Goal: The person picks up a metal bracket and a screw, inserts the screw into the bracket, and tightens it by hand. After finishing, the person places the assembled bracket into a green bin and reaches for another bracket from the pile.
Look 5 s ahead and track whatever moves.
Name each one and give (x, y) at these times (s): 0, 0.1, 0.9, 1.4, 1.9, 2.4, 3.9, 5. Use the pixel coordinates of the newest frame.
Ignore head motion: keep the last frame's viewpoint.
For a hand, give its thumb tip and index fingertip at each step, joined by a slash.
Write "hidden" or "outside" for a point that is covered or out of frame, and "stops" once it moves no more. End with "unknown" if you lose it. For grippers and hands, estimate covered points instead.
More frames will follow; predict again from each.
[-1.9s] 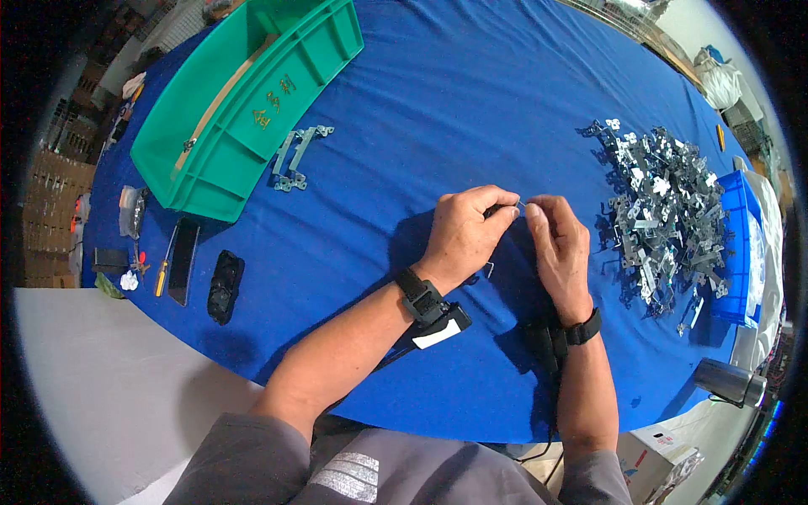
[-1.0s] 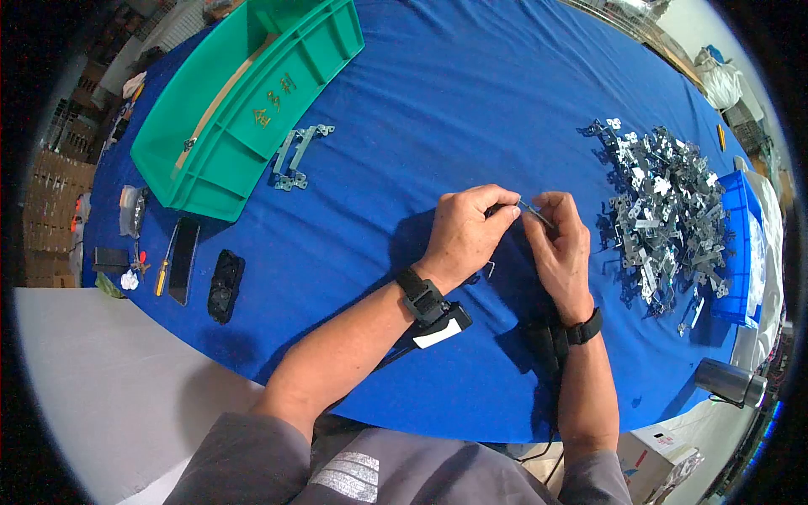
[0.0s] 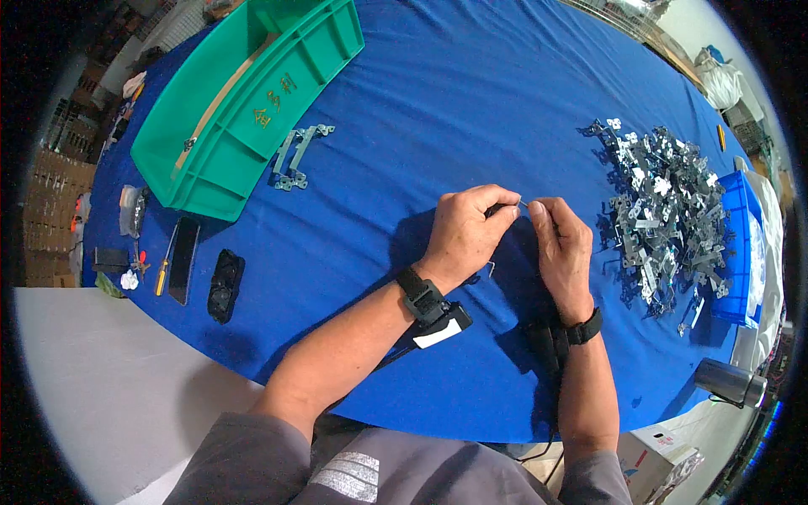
left hand: (516, 207)/(515, 196) (516, 206)/(515, 196) (516, 206)/(515, 198) (517, 206)/(516, 197) (516, 207)/(514, 197) (517, 204)/(516, 193) (511, 197)/(510, 181) (514, 205)/(519, 177)

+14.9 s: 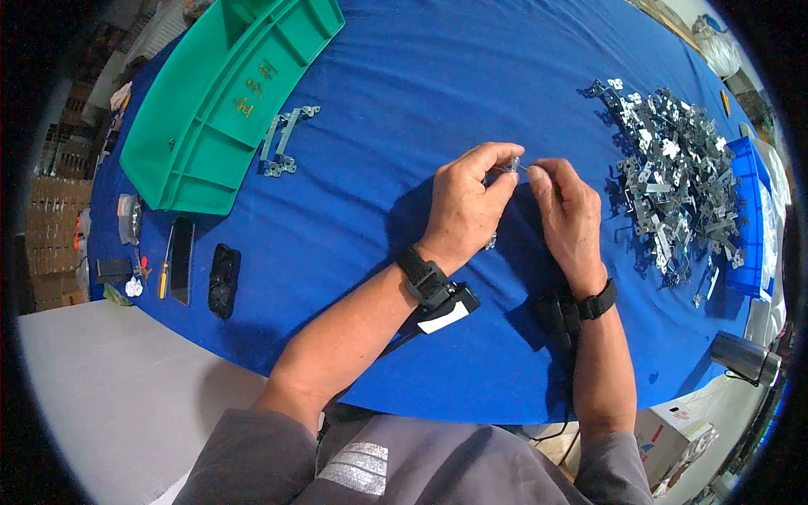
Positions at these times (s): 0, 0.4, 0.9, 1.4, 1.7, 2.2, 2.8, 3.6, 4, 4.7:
right hand: (530, 177)/(538, 177) (530, 177)/(538, 173) (534, 172)/(540, 180) (542, 177)/(547, 179) (539, 180)/(544, 179) (533, 178)/(542, 179) (531, 177)/(539, 179) (534, 174)/(544, 183) (533, 172)/(549, 191) (530, 174)/(539, 181)

